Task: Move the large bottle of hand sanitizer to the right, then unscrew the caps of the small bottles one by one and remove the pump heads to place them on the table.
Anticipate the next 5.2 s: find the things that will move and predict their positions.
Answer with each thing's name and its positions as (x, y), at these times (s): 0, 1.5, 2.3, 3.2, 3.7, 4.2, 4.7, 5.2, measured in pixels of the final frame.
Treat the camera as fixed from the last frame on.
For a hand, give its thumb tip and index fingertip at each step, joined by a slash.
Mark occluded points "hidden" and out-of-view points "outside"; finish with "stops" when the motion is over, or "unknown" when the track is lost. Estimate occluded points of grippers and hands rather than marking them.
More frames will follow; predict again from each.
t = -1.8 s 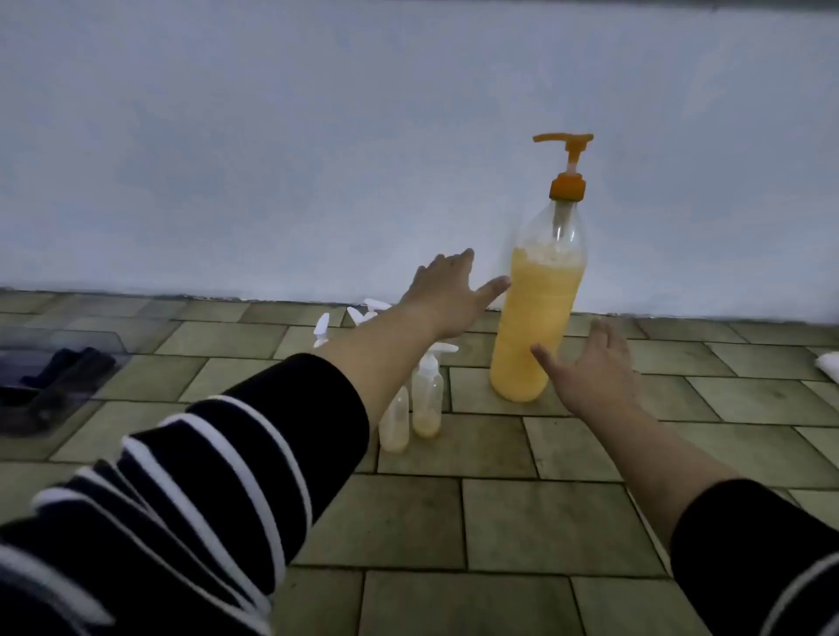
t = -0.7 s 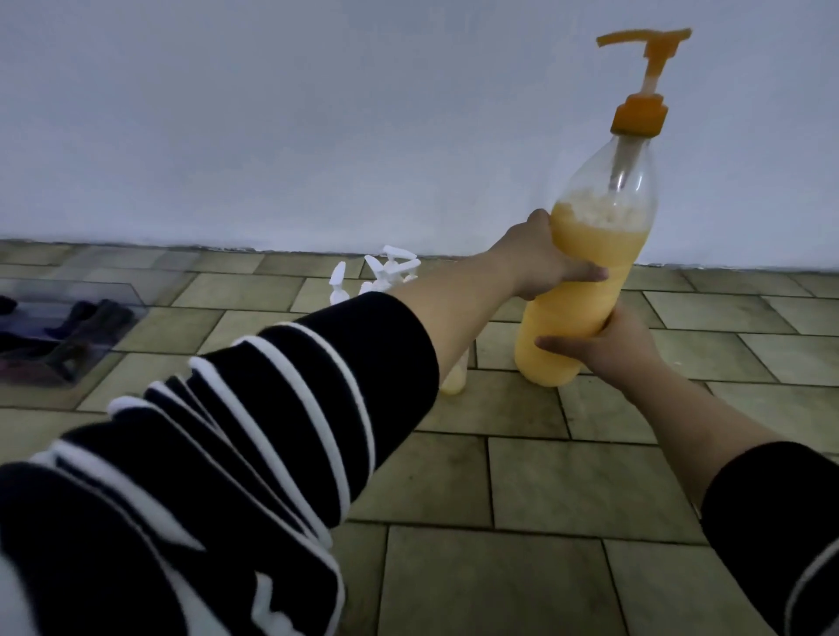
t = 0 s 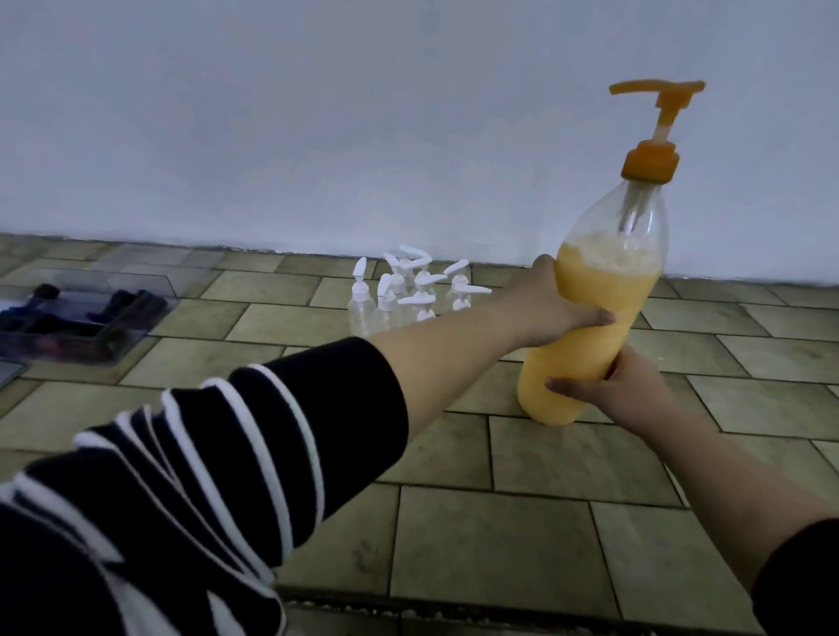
small clear bottle: hidden (414, 385) (433, 418) (414, 402) stops
small clear bottle: (362, 315) (362, 315) (362, 315) (362, 315) (361, 325) (327, 335) (401, 382) (407, 407)
white pump head with tube: (423, 312) (423, 328) (450, 351) (538, 412) (521, 442) stops
white pump head with tube: (359, 286) (359, 286) (359, 286) (359, 286) (360, 288) (321, 284) (434, 341) (437, 337)
left hand: (615, 313)/(559, 268) (429, 387)/(425, 364) (442, 417)/(452, 394) (407, 422)/(396, 374) (365, 317)/(348, 290) (338, 326)/(314, 302) (425, 411)/(410, 362) (426, 398)/(433, 377)
right hand: (542, 384)/(578, 344) (412, 338)/(412, 332) (443, 363)/(471, 313) (528, 421)/(536, 407) (507, 447)/(513, 435) (520, 395)/(523, 390) (395, 345)/(406, 353) (411, 352)/(416, 337)

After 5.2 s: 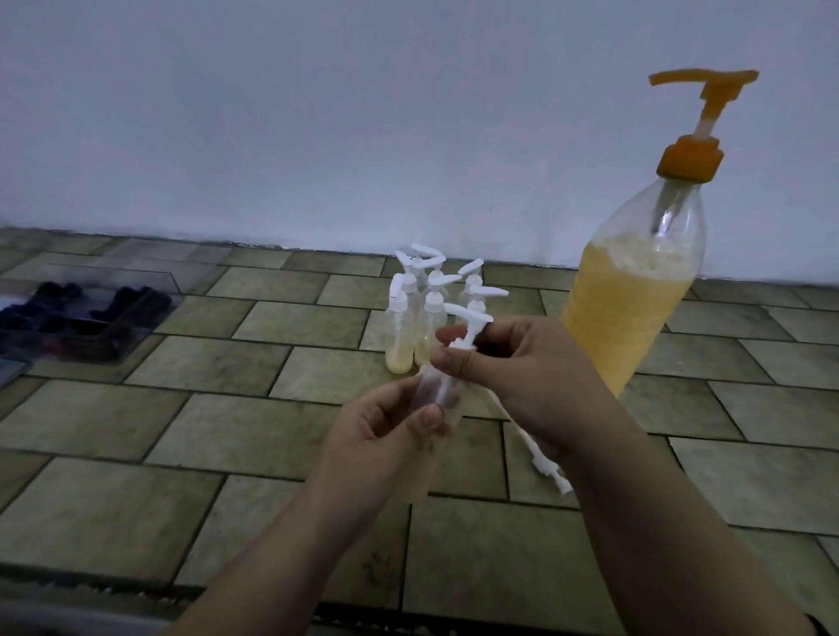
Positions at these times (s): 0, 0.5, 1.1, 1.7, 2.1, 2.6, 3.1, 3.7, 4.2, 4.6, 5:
small clear bottle: (427, 422) (419, 414) (384, 413) stops
small clear bottle: (399, 341) (399, 341) (399, 341) (399, 341) (399, 339) (369, 300) (407, 338) (374, 305) (375, 361) (369, 365) (369, 365)
white pump head with tube: (460, 348) (449, 337) (610, 378) (564, 438) (575, 449) stops
white pump head with tube: (399, 300) (399, 300) (399, 300) (399, 300) (398, 300) (380, 238) (440, 263) (605, 208) (548, 427) (535, 450) (538, 450)
left hand: (445, 409)/(452, 386) (437, 404)/(440, 369) (404, 408)/(380, 370) (370, 378)/(363, 357) (415, 329)/(395, 304) (383, 274)/(378, 252) (430, 307)/(448, 294) (398, 292)/(384, 259) (383, 365)/(380, 334) (344, 301)/(354, 303) (416, 321)/(407, 296)
right hand: (430, 361)/(434, 344) (473, 355)/(470, 293) (612, 394)/(632, 379) (553, 474)/(555, 451) (556, 462)/(564, 440) (416, 262)/(432, 247) (407, 259)/(441, 214) (581, 221)/(619, 158) (545, 451)/(548, 429) (512, 475)/(514, 442) (514, 452)/(517, 430)

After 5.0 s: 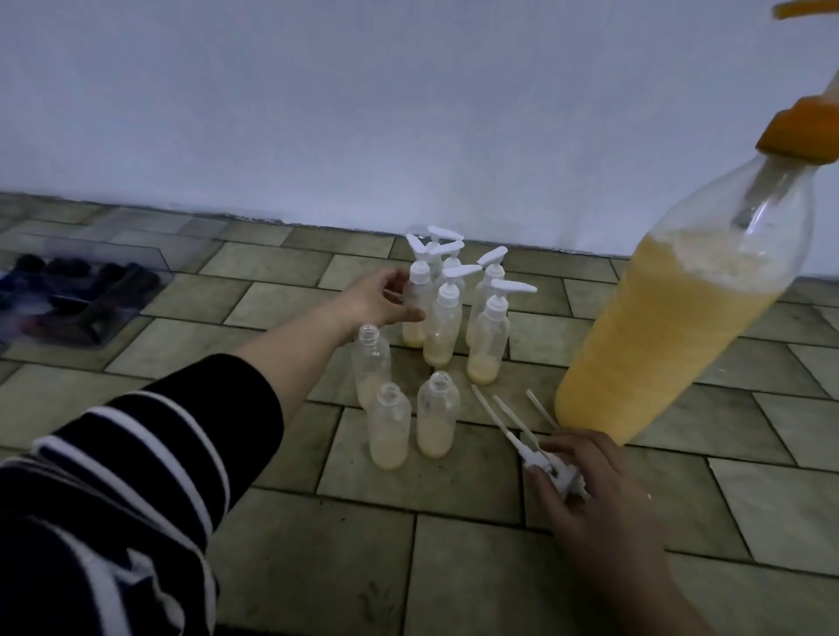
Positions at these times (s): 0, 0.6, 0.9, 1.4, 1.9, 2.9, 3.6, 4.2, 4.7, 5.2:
small clear bottle: (417, 312) (394, 243) (431, 284) (461, 285) (354, 282) hidden (355, 335) stops
small clear bottle: (443, 332) (443, 332) (443, 332) (443, 332) (443, 332) (447, 333) (455, 276) (466, 267) (475, 292) (310, 337)
white pump head with tube: (419, 271) (412, 161) (467, 194) (514, 196) (654, 324) (574, 485) hidden hidden hidden hidden
white pump head with tube: (448, 292) (448, 292) (448, 292) (448, 292) (448, 292) (450, 293) (452, 215) (478, 185) (531, 211) (704, 361)
left hand: (427, 314)/(418, 285) (414, 231)/(398, 195) (457, 271)/(446, 229) (488, 272)/(473, 219) (367, 275)/(356, 251) (459, 336)/(439, 309) (472, 273)/(450, 246) (484, 261)/(455, 247) (512, 280)/(492, 237) (329, 318)/(308, 274)
right hand: (534, 472)/(539, 449) (484, 192)/(499, 180) (448, 204)/(467, 193) (481, 209)/(523, 140) (634, 333)/(676, 299) (538, 458)/(535, 437) (517, 255)/(531, 231) (498, 181)/(503, 140) (529, 189)/(573, 104) (700, 365)/(739, 337)

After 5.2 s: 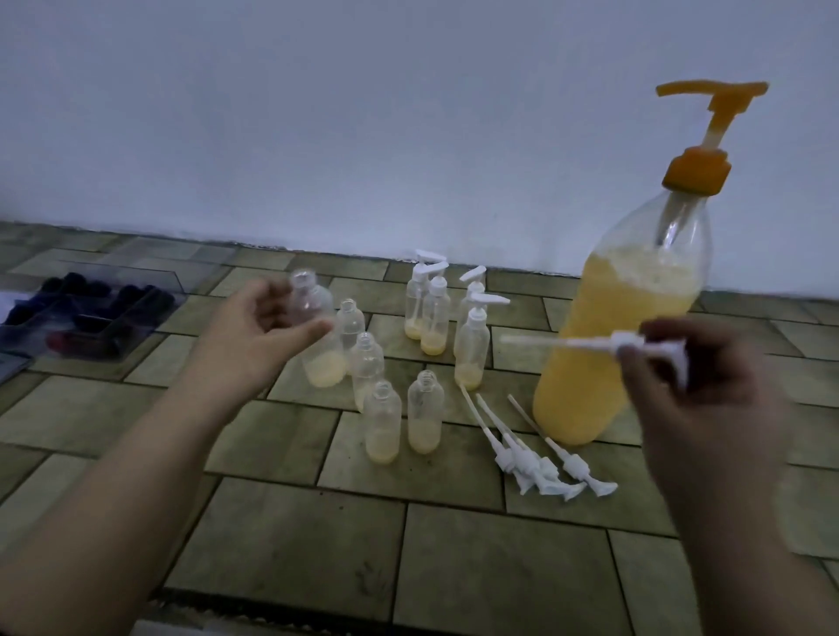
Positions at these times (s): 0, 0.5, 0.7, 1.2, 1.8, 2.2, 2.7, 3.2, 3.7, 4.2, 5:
small clear bottle: (316, 332) (331, 393) stops
small clear bottle: (471, 354) (471, 354) (471, 354) (473, 353) (479, 338) (458, 281) (452, 268) (348, 251) (306, 353) (315, 349) hidden
white pump head with tube: (627, 345) (545, 439) (543, 451) hidden hidden hidden hidden hidden hidden hidden hidden
white pump head with tube: (477, 315) (477, 315) (477, 315) (478, 314) (484, 294) (493, 217) (505, 207) (625, 255) (536, 442) (530, 454) hidden
left hand: (331, 321)/(314, 286) (345, 390)/(322, 350) (341, 394)/(303, 342) (475, 351)/(456, 323) (495, 336)/(472, 327) (491, 286)/(466, 273) (487, 271)/(471, 256) (357, 247)/(342, 216) (315, 359)/(310, 342) (279, 282)/(278, 254) (420, 295)/(414, 279)
right hand: (625, 349)/(650, 325) (538, 456)/(541, 451) (535, 451)/(529, 444) (538, 419)/(538, 414) (490, 319)/(506, 294) (486, 226)/(480, 218) (488, 213)/(533, 148) (603, 264)/(642, 234) (530, 453)/(542, 440) (517, 455)/(519, 439) (554, 422)/(549, 409)

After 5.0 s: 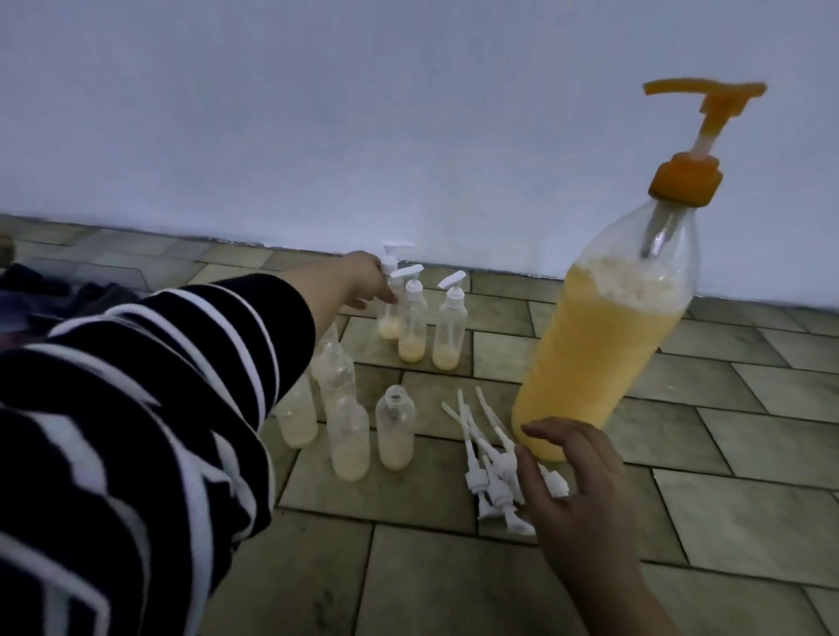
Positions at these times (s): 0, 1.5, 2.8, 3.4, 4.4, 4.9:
small clear bottle: (391, 307) (402, 269) (391, 368) stops
small clear bottle: (412, 327) (412, 327) (412, 327) (412, 327) (378, 232) (392, 271)
white pump head with tube: (391, 264) (450, 185) (535, 424) (506, 475) (421, 509) (421, 509)
white pump head with tube: (414, 288) (414, 288) (414, 288) (414, 288) (369, 149) (427, 181)
left hand: (397, 299)/(392, 282) (418, 249)/(436, 234) (394, 368)/(404, 334) (404, 321)/(379, 317) (397, 212)/(391, 209) (419, 247)/(422, 253)
right hand: (526, 446)/(522, 430) (446, 210)/(490, 139) (518, 429)/(545, 440) (495, 483)/(505, 474) (462, 204)/(468, 184) (406, 176)/(434, 182)

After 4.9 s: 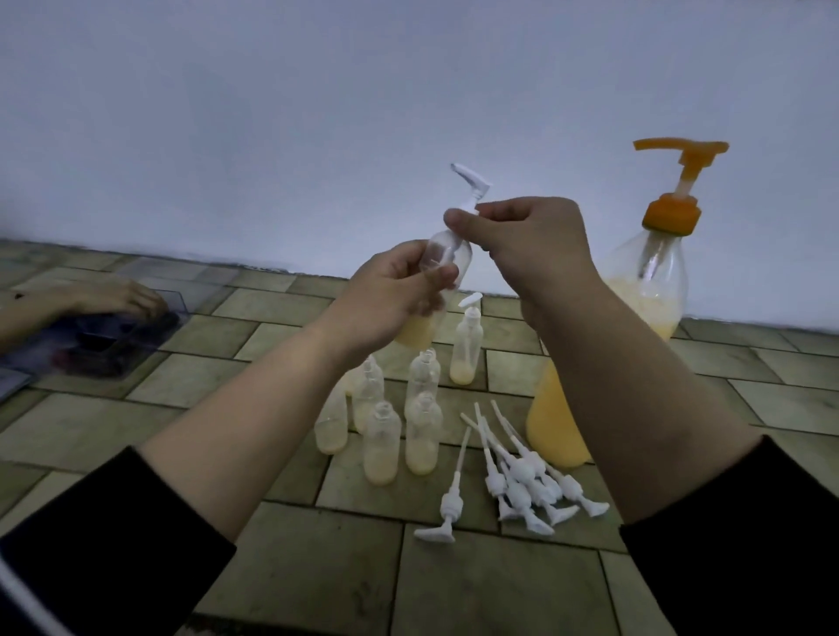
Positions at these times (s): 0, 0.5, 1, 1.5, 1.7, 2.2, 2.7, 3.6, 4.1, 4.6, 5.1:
small clear bottle: (434, 288) (444, 291) (432, 297) (323, 384) (320, 440) (339, 455) stops
small clear bottle: (465, 350) (465, 350) (465, 350) (465, 350) (465, 350) (465, 350) (465, 350) (461, 259) (457, 335) (471, 356) (419, 369)
white pump head with tube: (464, 216) (473, 212) (523, 167) (591, 349) (543, 436) (506, 487) (501, 480) stops
white pump head with tube: (472, 313) (472, 313) (472, 313) (472, 313) (472, 313) (472, 313) (472, 313) (467, 195) (492, 253) (527, 261) (674, 294)
left hand: (455, 269)/(454, 275) (461, 266)/(472, 267) (445, 291)/(455, 280) (346, 385)/(333, 348) (343, 447)/(325, 409) (324, 420)/(303, 403) (466, 325)/(445, 312) (485, 235)/(478, 223) (480, 309)/(492, 305) (508, 345)/(502, 320) (433, 363)/(428, 329)
right hand: (447, 212)/(467, 217) (486, 214)/(515, 177) (509, 192)/(547, 112) (580, 363)/(610, 347) (540, 445)/(547, 438) (493, 520)/(487, 486) (507, 480)/(500, 460) (541, 243)/(553, 216) (498, 255)/(510, 213) (515, 267)/(537, 205) (649, 305)/(713, 279)

